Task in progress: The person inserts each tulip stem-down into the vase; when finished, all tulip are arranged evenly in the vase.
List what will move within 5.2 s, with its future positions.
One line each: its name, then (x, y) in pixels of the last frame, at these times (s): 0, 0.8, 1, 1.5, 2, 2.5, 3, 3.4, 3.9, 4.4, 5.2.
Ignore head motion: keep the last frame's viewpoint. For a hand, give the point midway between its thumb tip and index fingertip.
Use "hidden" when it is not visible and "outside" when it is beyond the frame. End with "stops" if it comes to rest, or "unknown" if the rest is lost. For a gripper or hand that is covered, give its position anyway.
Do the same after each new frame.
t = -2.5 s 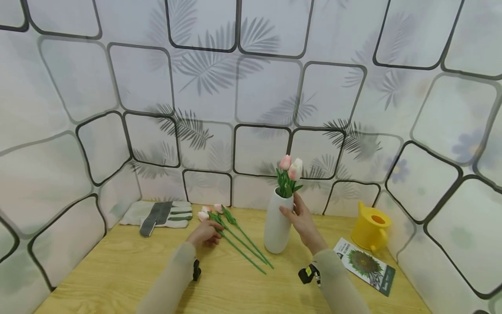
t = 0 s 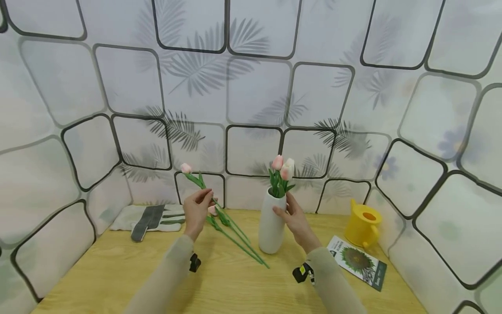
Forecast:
pale pink tulip: (212, 197) (216, 170) (216, 166) (221, 157) (234, 152) (253, 155) (262, 167) (269, 175) stops
left hand: (214, 190) (217, 165) (216, 160) (225, 154) (241, 151) (259, 161) (266, 172) (271, 181) (270, 179) (272, 184) (270, 184)

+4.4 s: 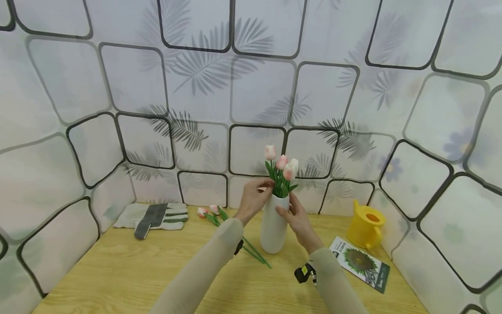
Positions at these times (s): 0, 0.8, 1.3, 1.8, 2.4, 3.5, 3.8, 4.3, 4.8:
deeper pink tulip: (217, 223) (217, 223) (217, 223) (217, 223) (217, 223) (217, 223) (229, 234) (225, 237) (224, 238)
left hand: (275, 183) (273, 184) (265, 187) (255, 199) (239, 212) (219, 226) (221, 227) (218, 230) (218, 230)

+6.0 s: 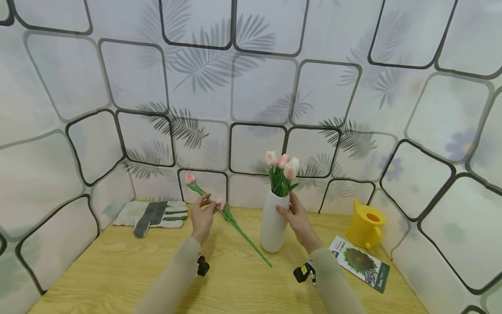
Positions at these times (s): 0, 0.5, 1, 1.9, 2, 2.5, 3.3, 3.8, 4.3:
deeper pink tulip: (216, 206) (216, 195) (219, 185) (221, 166) (221, 165) (227, 156) (238, 147) (253, 155) (265, 169)
left hand: (214, 198) (214, 187) (218, 176) (220, 159) (221, 157) (233, 153) (245, 146) (259, 156) (268, 168)

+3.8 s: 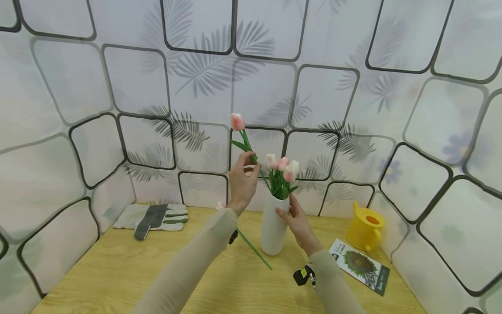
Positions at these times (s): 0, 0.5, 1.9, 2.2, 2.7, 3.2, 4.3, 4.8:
deeper pink tulip: (253, 158) (264, 171) (280, 182) stops
left hand: (259, 158) (267, 170) (275, 184) (274, 185) (273, 188) (261, 195) (236, 219) (233, 229)

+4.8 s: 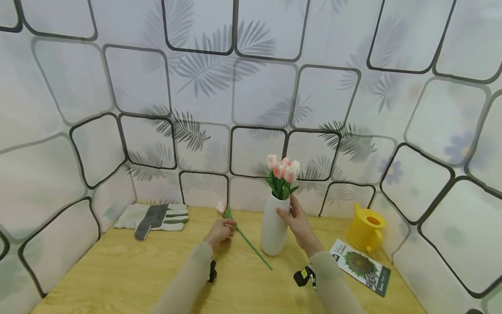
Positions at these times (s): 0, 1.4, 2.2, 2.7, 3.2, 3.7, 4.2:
pale pink tulip: (240, 233) (233, 242) (233, 242) (230, 231) (224, 220) (221, 206) (226, 198)
left hand: (233, 229) (231, 233) (230, 234) (231, 225) (222, 214) (217, 200) (220, 192)

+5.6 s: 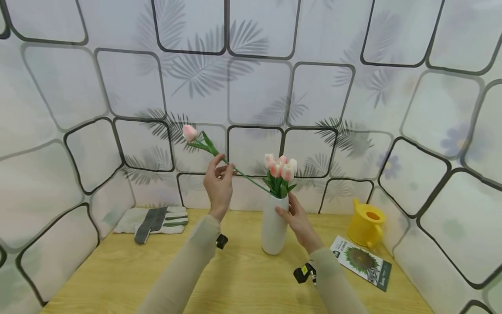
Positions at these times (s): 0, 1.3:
pale pink tulip: (224, 160) (270, 176)
left hand: (230, 159) (272, 183)

